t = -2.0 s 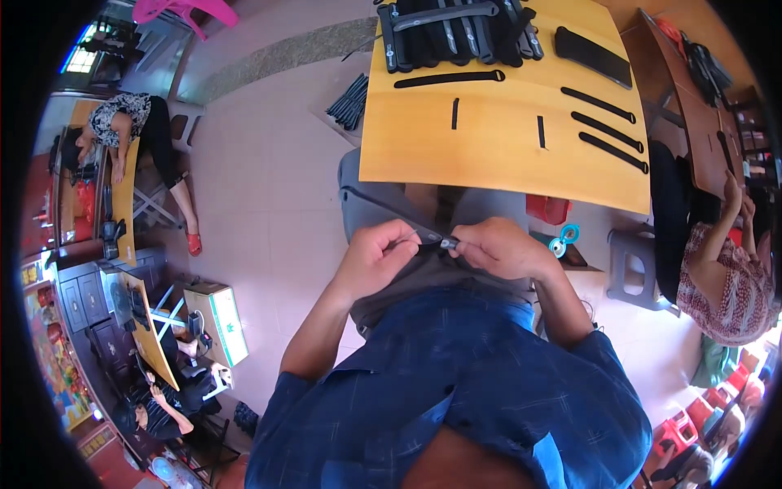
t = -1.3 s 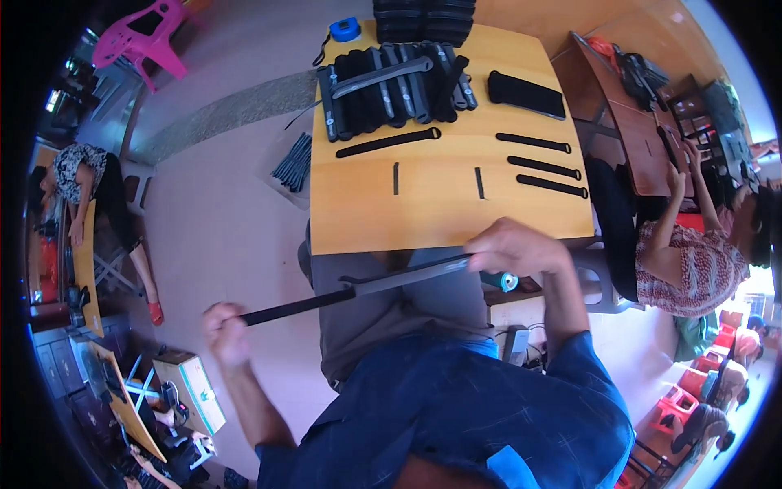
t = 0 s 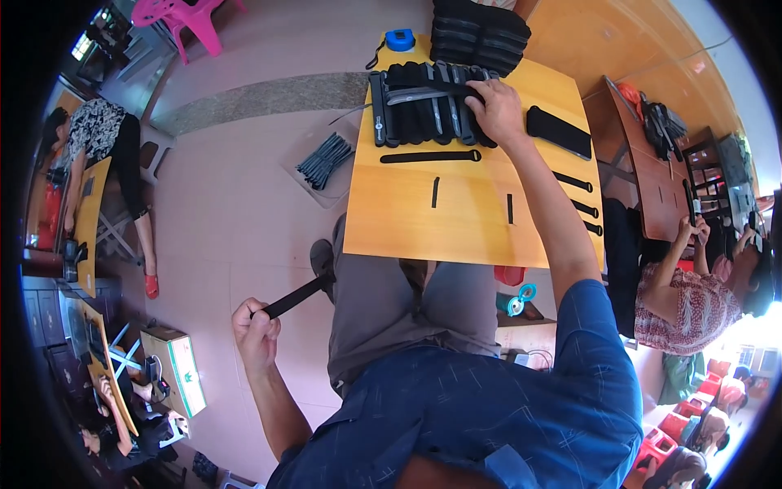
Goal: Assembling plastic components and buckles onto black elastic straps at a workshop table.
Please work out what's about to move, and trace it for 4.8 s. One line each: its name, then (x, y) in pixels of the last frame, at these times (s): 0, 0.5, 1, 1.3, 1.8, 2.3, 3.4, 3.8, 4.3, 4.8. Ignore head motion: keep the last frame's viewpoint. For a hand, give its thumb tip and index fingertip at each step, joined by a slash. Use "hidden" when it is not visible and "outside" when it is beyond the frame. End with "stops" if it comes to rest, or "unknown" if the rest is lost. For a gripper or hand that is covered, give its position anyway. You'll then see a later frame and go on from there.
black and gray strap: (288, 302) (388, 302) (516, 245) (486, 263) (454, 261) (439, 235) (463, 226) (464, 190) stops
thin black tie strip: hidden (393, 244) (374, 193) (366, 174) (393, 151) stops
left hand: (258, 310)/(260, 320) (395, 303)/(384, 304) (404, 276)/(401, 273) (362, 178)/(361, 174) (373, 165)/(376, 149) (405, 229)/(404, 218) (413, 221)/(418, 210) (417, 180)/(416, 184) (417, 175)/(407, 181) (418, 176)/(408, 183)
right hand: (467, 95)/(469, 81) (444, 271)/(409, 287) (509, 260)/(494, 260) (487, 271)/(475, 275) (456, 268)/(449, 274) (449, 244)/(449, 253) (508, 230)/(502, 213) (511, 197)/(511, 196) (513, 187)/(514, 189) (514, 187)/(517, 189)

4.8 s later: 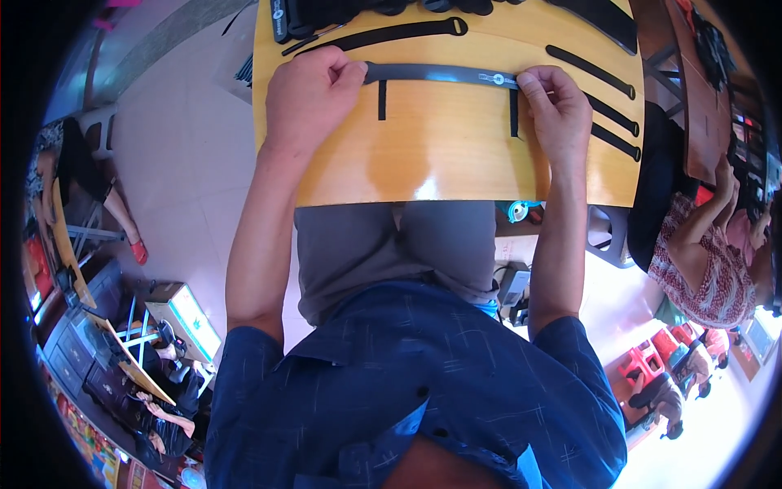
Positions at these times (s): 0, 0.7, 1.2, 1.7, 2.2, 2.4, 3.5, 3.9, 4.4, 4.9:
black and gray strap: (386, 33) (386, 33) (386, 33) (386, 33) (386, 33) (386, 33) (295, 131) (265, 219) (329, 311) (432, 224)
left hand: (358, 67)/(345, 79) (359, 73)/(346, 83) (357, 73)/(340, 88) (374, 116)/(386, 69) (401, 132)/(389, 68) (411, 133)/(395, 66) (288, 194)/(277, 164) (268, 249)/(262, 240) (345, 307)/(343, 305) (393, 256)/(373, 208)
right hand: (521, 75)/(524, 77) (518, 77)/(522, 78) (513, 79)/(524, 83) (441, 101)/(455, 57) (442, 131)/(473, 66) (461, 126)/(498, 65) (485, 117)/(503, 77) (358, 123)/(381, 64) (350, 128)/(360, 70) (403, 216)/(384, 207)

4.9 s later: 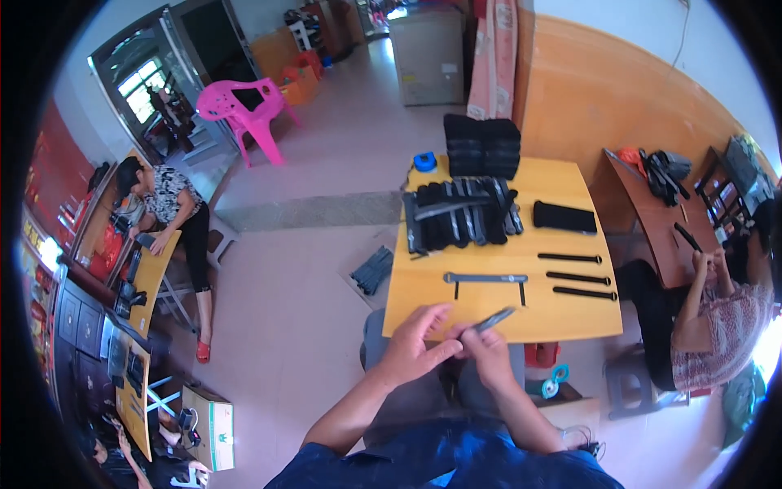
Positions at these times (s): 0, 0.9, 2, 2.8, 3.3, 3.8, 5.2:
black and gray strap: (477, 329) (490, 287) (481, 275) stops
left hand: (456, 340)/(450, 315) (437, 286)/(439, 296) (441, 277)/(436, 283) (440, 277)/(435, 284) (441, 276)/(436, 284) (438, 278)/(433, 284) (476, 313)/(468, 273)
right hand: (462, 331)/(452, 331) (524, 285)/(523, 284) (530, 272)/(529, 282) (528, 275)/(529, 283) (528, 277)/(531, 285) (525, 276)/(528, 284) (479, 307)/(484, 274)

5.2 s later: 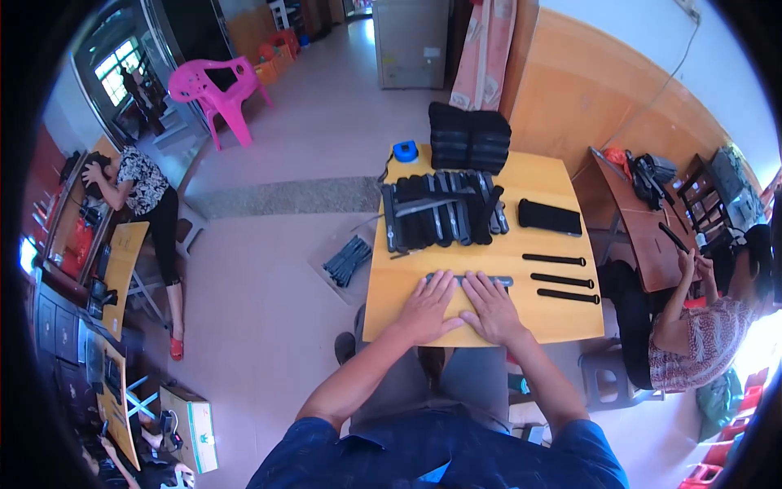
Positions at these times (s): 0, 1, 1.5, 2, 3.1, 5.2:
black and gray strap: (568, 296) (568, 296) (569, 302) (547, 341) (486, 332) (469, 287)
left hand: (460, 321)/(452, 279) (453, 306)/(447, 266) (458, 340)/(457, 298) (402, 366)/(367, 322) (436, 359)/(439, 357) (424, 288)/(422, 280)
right hand: (464, 314)/(469, 281) (493, 302)/(509, 270) (544, 311)/(557, 296) (543, 345)/(543, 333) (499, 320)/(502, 314) (515, 287)/(515, 284)

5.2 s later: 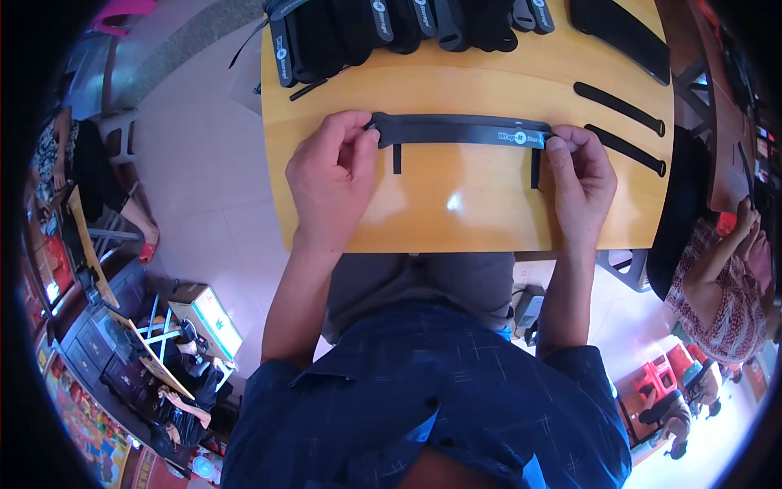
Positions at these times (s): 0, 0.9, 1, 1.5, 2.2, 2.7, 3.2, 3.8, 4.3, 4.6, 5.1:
black and gray strap: (627, 148) (627, 148) (627, 148) (627, 148) (627, 148) (627, 148) (627, 148) (627, 148) (627, 148) (613, 185) (540, 267)
left hand: (371, 135)/(364, 122) (371, 135)/(368, 127) (372, 135)/(369, 127) (375, 136)/(373, 131) (372, 134)/(371, 127) (380, 179)/(373, 129) (442, 202)/(427, 118) (428, 191)/(407, 111) (412, 205)/(389, 133) (436, 307)/(436, 266) (447, 308)/(454, 275)

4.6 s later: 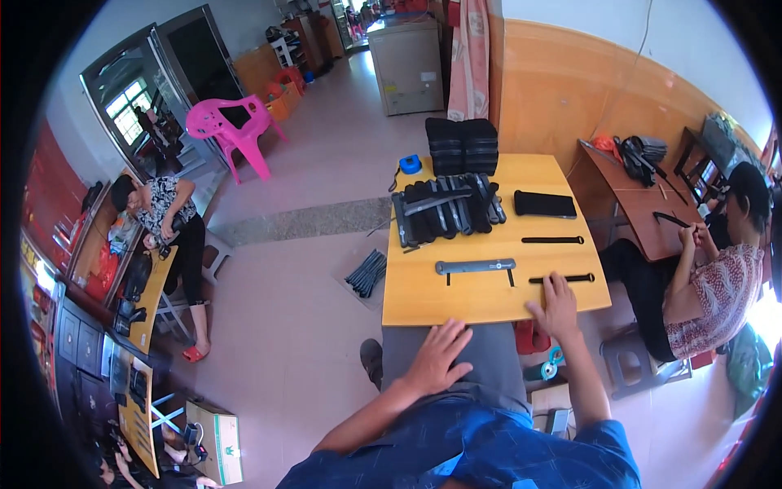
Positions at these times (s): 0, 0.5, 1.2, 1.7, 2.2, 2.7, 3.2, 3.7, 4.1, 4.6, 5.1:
black and gray strap: (562, 279) (527, 317) (493, 305) (484, 276) (477, 268) stops
left hand: (472, 367)/(469, 331) (479, 368)/(480, 339) (448, 318)/(452, 321) (438, 284)/(439, 288) (433, 277)/(432, 281) stops
right hand: (530, 303)/(549, 277) (527, 322)/(527, 314) (520, 299)/(519, 295) (522, 275)/(517, 275) (518, 268)/(517, 264) stops

